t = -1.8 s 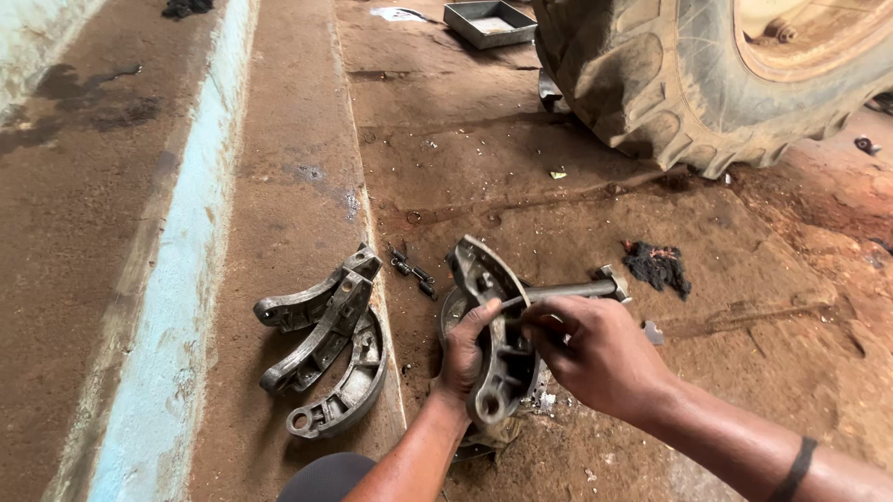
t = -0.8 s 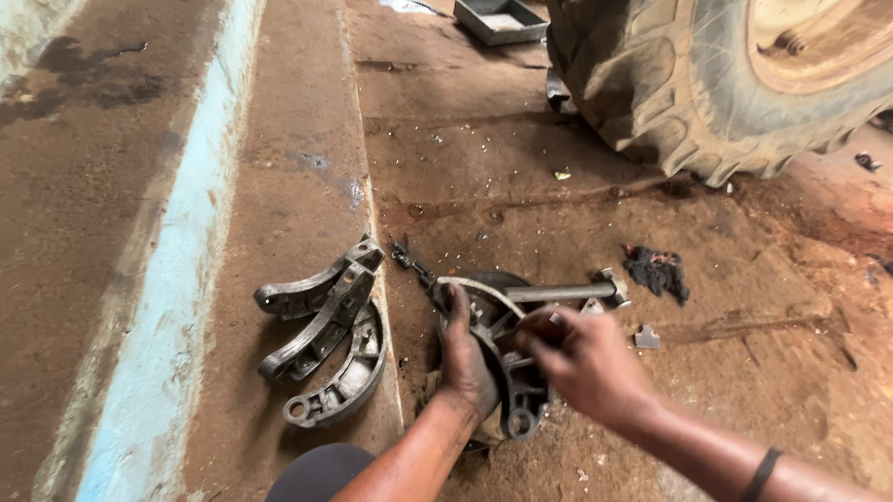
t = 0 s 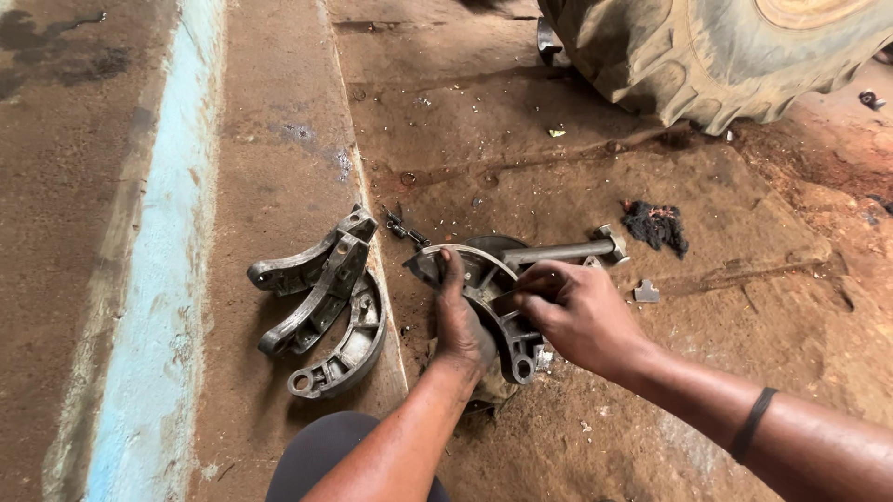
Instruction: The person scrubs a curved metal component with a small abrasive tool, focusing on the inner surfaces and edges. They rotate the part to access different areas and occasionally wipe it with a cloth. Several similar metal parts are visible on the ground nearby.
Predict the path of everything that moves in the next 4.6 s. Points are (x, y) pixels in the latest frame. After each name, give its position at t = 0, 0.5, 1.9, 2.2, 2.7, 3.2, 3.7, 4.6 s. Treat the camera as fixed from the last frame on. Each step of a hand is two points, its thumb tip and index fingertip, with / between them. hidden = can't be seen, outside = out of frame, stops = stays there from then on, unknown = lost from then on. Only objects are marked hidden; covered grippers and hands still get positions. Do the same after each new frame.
small flat metal scraper: (509, 303) (533, 294) (525, 293) (524, 295) (519, 298) (516, 318) (519, 297) (508, 317)
left hand: (443, 249)/(491, 244) (446, 246)/(499, 252) (481, 247)/(524, 258) (477, 241)/(528, 260) (475, 248)/(507, 266) (480, 246)/(514, 267) (466, 241)/(504, 262) (448, 240)/(494, 244)
right hand: (521, 299)/(512, 294) (549, 294)/(535, 287) (537, 292)/(526, 291) (542, 294)/(535, 297) (529, 303)/(519, 295) (523, 331)/(507, 325) (538, 305)/(528, 298) (521, 317)/(517, 316)

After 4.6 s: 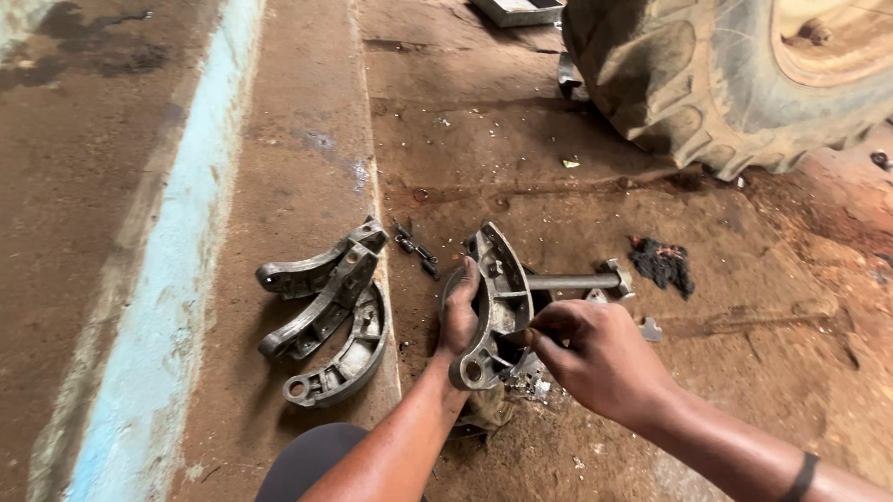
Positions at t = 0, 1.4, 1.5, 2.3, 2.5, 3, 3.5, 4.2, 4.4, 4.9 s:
curved metal brake shoe: (502, 307) (506, 314) (507, 317) (514, 339) (520, 341) (518, 337) (507, 320) (485, 297) (487, 292) (495, 301)
small flat metal scraper: (519, 337) (502, 352) (505, 349) (501, 368) (506, 394) (500, 357) (511, 348) (515, 338) (504, 352) (524, 335)
left hand: (464, 254)/(510, 262) (468, 258)/(514, 275) (468, 259)/(516, 276) (524, 287)/(552, 315) (521, 287)/(549, 315) (513, 282)/(546, 305) (483, 260)/(527, 279) (448, 253)/(485, 248) (448, 257)/(476, 258) (490, 267)/(503, 275)
right hand: (533, 339)/(528, 337) (515, 357)/(506, 357) (522, 339)/(513, 340) (516, 385)/(509, 379) (516, 411)/(511, 405) (525, 366)/(515, 351) (540, 352)/(525, 355) (530, 346)/(526, 342) (513, 367)/(511, 361) (546, 336)/(541, 335)

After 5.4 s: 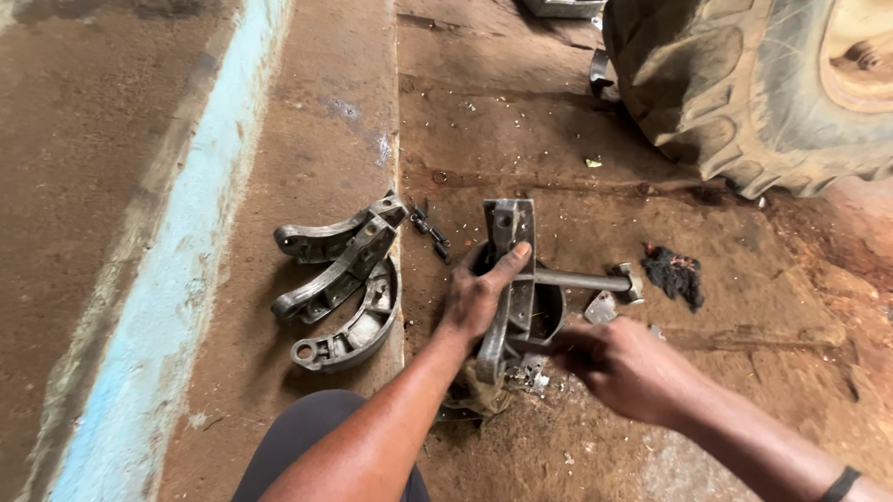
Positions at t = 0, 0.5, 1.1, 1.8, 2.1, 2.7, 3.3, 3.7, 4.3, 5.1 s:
curved metal brake shoe: (513, 290) (512, 289) (511, 292) (500, 282) (501, 283) (492, 275) (500, 277) (484, 274) (499, 275) (502, 278)
small flat metal scraper: (530, 346) (536, 345) (538, 336) (525, 339) (515, 343) (515, 338) stops
left hand: (522, 251)/(520, 255) (510, 246)/(521, 252) (501, 242)/(523, 276) (485, 227)/(497, 248) (490, 233)/(508, 261) (475, 222)/(479, 231) (485, 227)/(483, 233) (450, 228)/(469, 227) (457, 231)/(463, 225) (462, 238)/(462, 233)
right hand: (564, 359)/(549, 359) (560, 358)/(565, 372) (553, 348)/(540, 331) (556, 346)/(527, 331) (551, 356)/(530, 347) (552, 350)/(525, 329) (553, 339)/(523, 327) (545, 351)/(523, 333) (560, 345)/(522, 332) (542, 342)/(532, 340)

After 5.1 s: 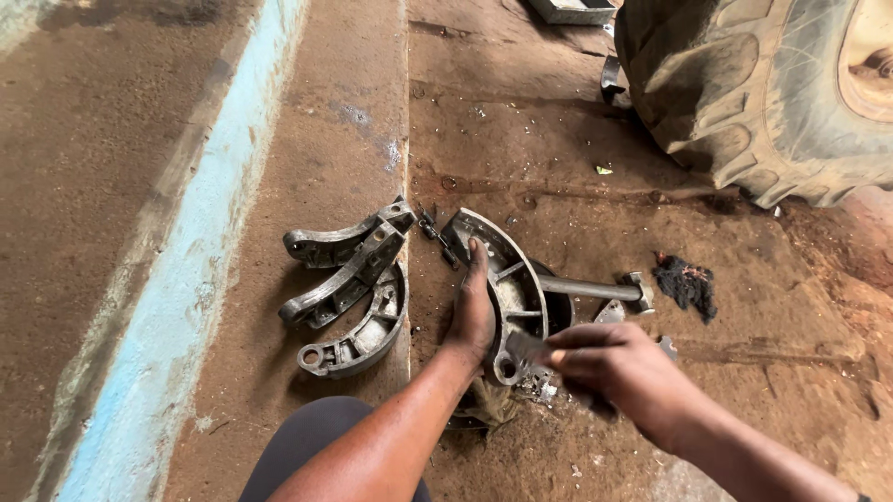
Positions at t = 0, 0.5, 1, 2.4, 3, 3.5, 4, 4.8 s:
curved metal brake shoe: (513, 289) (521, 300) (524, 303) (527, 308) (538, 330) (534, 336) stops
small flat metal scraper: (532, 349) (527, 366) (532, 356) (539, 352) (567, 332) (554, 342) (540, 358) (558, 330)
left hand: (474, 248)/(473, 243) (473, 245)/(497, 239) (480, 253)/(494, 241) (489, 247)/(540, 258) (527, 259)/(564, 292) (523, 263)/(552, 286) (510, 263)/(546, 279) (515, 260)/(549, 288)
right hand: (554, 353)/(543, 351) (540, 367)/(518, 373) (549, 361)/(550, 383) (553, 355)/(561, 371) (578, 344)/(587, 349) (567, 348)/(561, 349) (559, 366)/(539, 362) (572, 334)/(574, 345)

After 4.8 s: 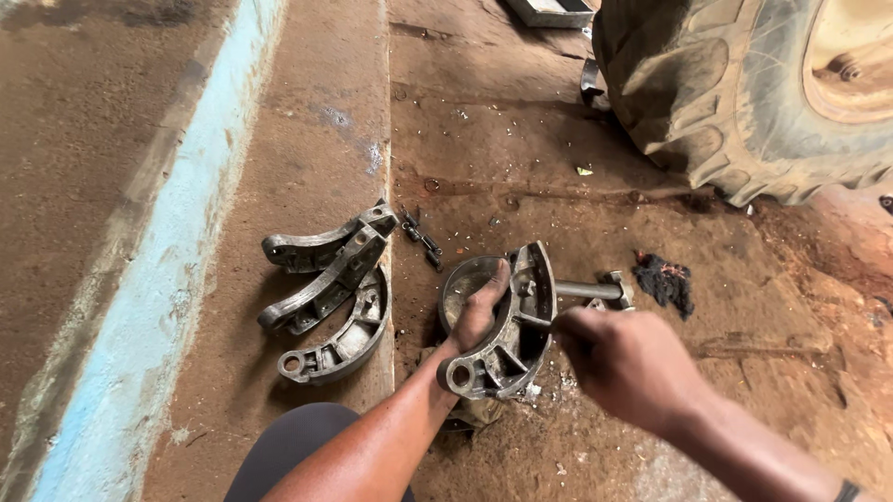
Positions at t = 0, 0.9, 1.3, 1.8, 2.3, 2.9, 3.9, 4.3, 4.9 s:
curved metal brake shoe: (519, 330) (520, 337) (521, 333) (517, 339) (517, 339) (514, 340) (511, 317) (507, 306) (520, 312)
small flat metal scraper: (546, 328) (541, 331) (536, 348) (540, 339) (526, 358) (528, 338) (523, 338) (518, 322) (529, 311)
left hand: (502, 259)/(536, 286) (504, 267)/(545, 296) (500, 265)/(546, 287) (510, 270)/(555, 290) (514, 263)/(556, 296) (511, 261)/(562, 289) (490, 251)/(545, 273) (466, 246)/(521, 255) (481, 250)/(530, 262)
right hand: (559, 331)/(561, 342) (547, 334)/(543, 336) (552, 343)/(543, 342) (556, 331)/(551, 334) (545, 356)/(539, 360) (544, 326)/(541, 344) (544, 337)/(546, 357) (545, 321)/(542, 334) (556, 315)/(546, 328)

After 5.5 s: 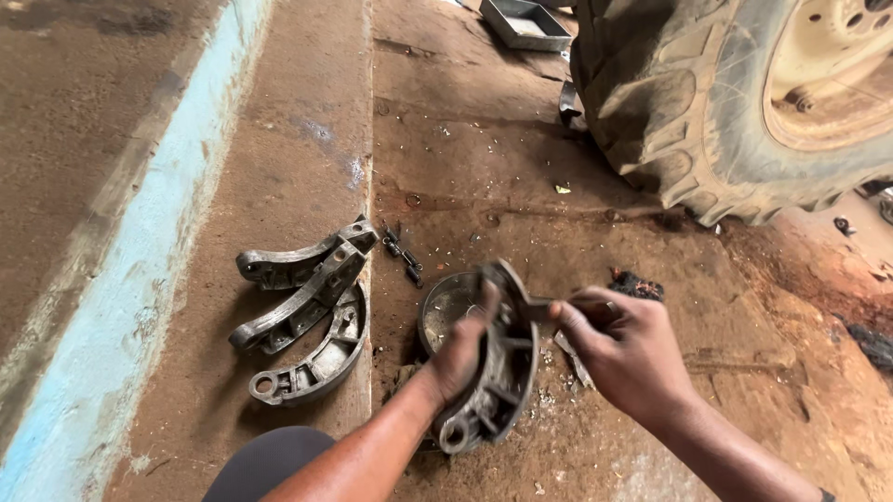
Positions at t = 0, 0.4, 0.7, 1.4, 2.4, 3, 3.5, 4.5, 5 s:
curved metal brake shoe: (505, 358) (516, 362) (515, 374) (510, 366) (500, 368) (517, 357) (518, 366) stops
small flat metal scraper: (540, 310) (533, 339) (536, 341) (542, 343) (534, 351) (531, 327) (529, 335) (524, 332) (521, 336)
left hand: (486, 286)/(535, 325) (506, 283)/(547, 322) (507, 298)/(544, 312) (510, 300)/(542, 336) (501, 296)/(542, 315) (498, 292)/(536, 321) (470, 290)/(492, 280) (459, 283)/(489, 277) (457, 287)/(467, 282)
right hand: (558, 308)/(557, 321) (554, 350)/(539, 333) (548, 357)/(548, 354) (554, 341)/(556, 355) (549, 348)/(543, 357) (556, 321)/(551, 350) (555, 333)/(551, 346) (546, 327)/(548, 335) (548, 332)/(537, 346)

